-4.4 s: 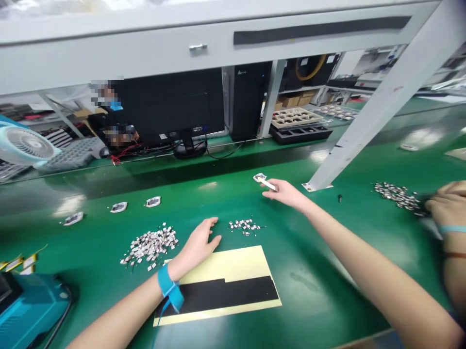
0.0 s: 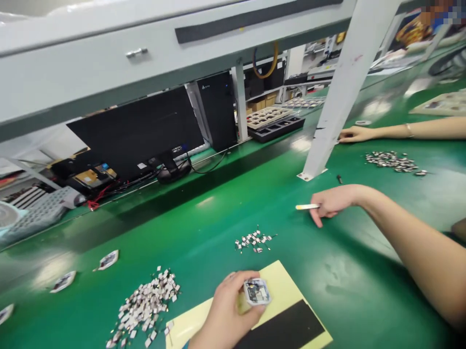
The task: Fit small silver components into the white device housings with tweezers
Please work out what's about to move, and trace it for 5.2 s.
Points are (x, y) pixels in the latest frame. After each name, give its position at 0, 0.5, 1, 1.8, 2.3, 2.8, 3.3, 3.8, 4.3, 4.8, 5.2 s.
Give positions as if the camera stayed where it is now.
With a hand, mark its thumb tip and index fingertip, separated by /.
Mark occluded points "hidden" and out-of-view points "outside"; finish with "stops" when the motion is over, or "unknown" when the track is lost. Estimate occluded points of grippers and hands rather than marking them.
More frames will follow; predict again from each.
metal tweezers with yellow end: (309, 207) (285, 215) (313, 188) (287, 255) (310, 307) (290, 263) (289, 260) (292, 261) (299, 273) (299, 272) (296, 269)
white device housing: (256, 292) (257, 292) (253, 289) (248, 273) (248, 273) (244, 271) (243, 271) (242, 273) (241, 275) stops
left hand: (256, 307)/(261, 278) (256, 307)/(261, 280) (259, 301)/(254, 269) (263, 289)/(253, 257) (261, 285)/(260, 276) (258, 287)/(252, 291) (259, 291)/(255, 298) (262, 295)/(256, 292) (266, 301)/(255, 286) (267, 304)/(254, 286) (267, 306)/(253, 281)
right hand: (312, 213)/(316, 221) (300, 221)/(286, 222) (307, 191)/(305, 193) (271, 278)/(268, 270) (286, 307)/(263, 302) (271, 285)/(265, 277) (272, 283)/(266, 272) (274, 282)/(269, 274) (280, 290)/(271, 285) stops

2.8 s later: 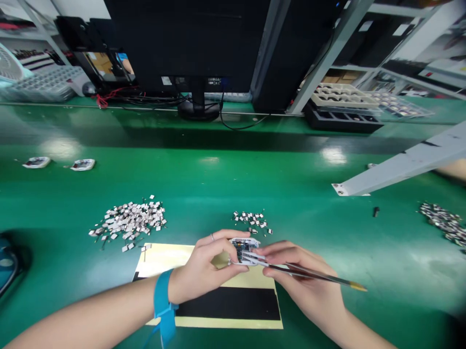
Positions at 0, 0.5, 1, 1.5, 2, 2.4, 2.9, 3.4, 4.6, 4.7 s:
metal tweezers with yellow end: (302, 271) (307, 270) (308, 273) (311, 288) (312, 288) (310, 283) (311, 310) (312, 300) (285, 257) (284, 258)
white device housing: (247, 252) (246, 251) (245, 252) (242, 253) (243, 253) (242, 255) (241, 254) (242, 252) (159, 167) (157, 168)
left hand: (247, 266)/(238, 265) (246, 270)/(239, 273) (249, 275)/(244, 271) (250, 282)/(245, 265) (250, 286)/(244, 264) (249, 286)/(245, 260) (250, 288)/(244, 268) (247, 288)/(244, 269) (159, 173)/(162, 158) (157, 174)/(161, 159)
right hand: (264, 274)/(267, 268) (268, 275)/(271, 265) (269, 274)/(275, 271) (271, 283)/(272, 282) (271, 284)/(273, 283) (271, 284)/(274, 280) (275, 295)/(268, 293) (270, 291)/(268, 287) (273, 260)/(272, 245) (272, 259)/(269, 246)

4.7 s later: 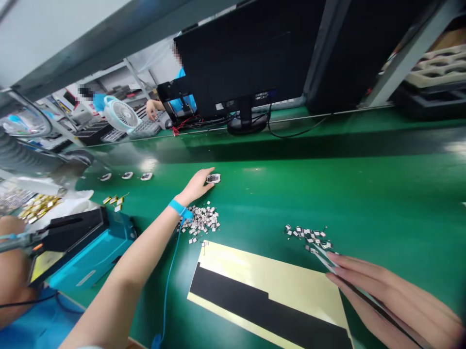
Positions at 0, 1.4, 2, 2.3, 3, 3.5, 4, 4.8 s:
metal tweezers with yellow end: (357, 291) (280, 317) (311, 291) (347, 267) (342, 270) (352, 255) (363, 281) (345, 264)
small silver component: hidden hidden (298, 247) (307, 263) (307, 269) (309, 268) (309, 266) (308, 262)
left hand: (212, 183)/(215, 170) (299, 251)/(308, 253) (294, 249)/(291, 238) (302, 262)/(304, 255) (303, 269)/(309, 267) (307, 271)/(307, 266) (306, 269)/(304, 261) (304, 265)/(306, 260)
right hand: (339, 288)/(333, 270) (297, 300)/(286, 289) (305, 292)/(306, 297) (313, 265)/(314, 271) (310, 270)/(319, 281) (314, 268)/(325, 276) (314, 271)/(315, 273) (312, 266)/(313, 274)

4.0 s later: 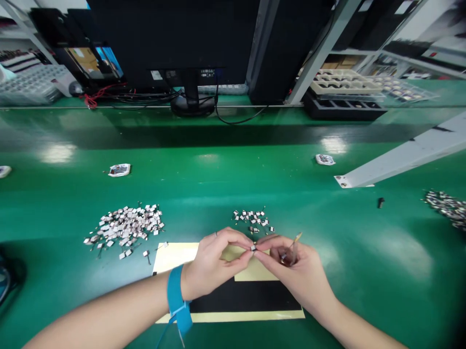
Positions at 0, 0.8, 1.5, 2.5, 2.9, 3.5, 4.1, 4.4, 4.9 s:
metal tweezers with yellow end: (291, 249) (280, 238) (280, 239) (288, 230) (287, 228) (300, 209) (252, 291) (229, 303) (252, 277)
small silver component: (253, 247) (254, 244) (253, 248) (254, 246) (257, 242) (277, 218) stops
left hand: (251, 253)/(250, 246) (250, 249)/(251, 245) (251, 254)/(254, 250) (252, 253)/(251, 245) (253, 249)/(257, 241) (150, 209)/(152, 209) (173, 200)/(179, 204) (220, 228)/(233, 225) (243, 235)/(247, 223)
right hand: (257, 252)/(258, 253) (256, 248)/(257, 254) (254, 250)/(260, 257) (256, 250)/(265, 254) (262, 240)/(270, 240) (283, 212)/(286, 211) (249, 275)/(243, 273) (245, 284)/(237, 276) (249, 271)/(248, 270)

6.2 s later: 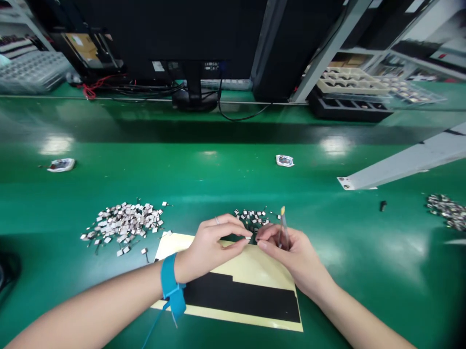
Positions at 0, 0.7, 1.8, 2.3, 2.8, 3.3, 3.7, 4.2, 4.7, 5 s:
metal tweezers with yellow end: (283, 229) (276, 237) (277, 230) (273, 239) (263, 281) (243, 281) (230, 294) (263, 247) (277, 228) (276, 235)
small silver component: (248, 238) (247, 245) (249, 248) (251, 252) (278, 219) (278, 219) (278, 219) (278, 219) hidden hidden
small silver component: (165, 204) (165, 204) (165, 204) (165, 204) hidden hidden hidden (242, 232) (244, 236) (245, 243)
left hand: (248, 242)/(253, 240) (248, 250)/(253, 236) (247, 254)/(252, 244) (252, 259)/(256, 248) (167, 203)/(174, 201) (234, 233)/(235, 236) (245, 233)/(240, 227) (245, 238)/(253, 229) (246, 239)/(254, 232) (245, 244)/(249, 234)
right hand: (257, 242)/(262, 244) (250, 250)/(252, 252) (250, 255)/(265, 256) (249, 255)/(254, 258) (257, 263)/(252, 256) (243, 291)/(236, 267) (253, 275)/(240, 273) (251, 261)/(255, 264) (254, 242)/(257, 248) (250, 243)/(251, 248)

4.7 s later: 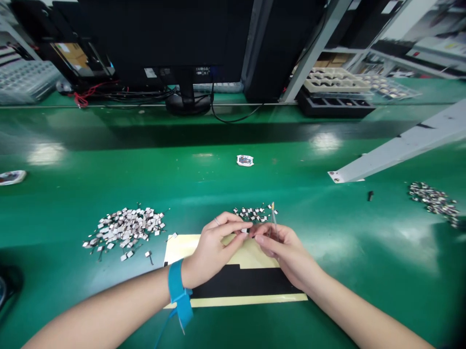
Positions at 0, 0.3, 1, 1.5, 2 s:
metal tweezers with yellow end: (275, 221) (274, 227) (270, 232) (267, 231) (277, 229)
small silver component: (245, 231) (246, 237) (244, 238) stops
right hand: (254, 235)/(257, 241) (250, 236)/(252, 241) (248, 242)/(250, 246) (246, 240)/(249, 245) (251, 239)/(262, 245)

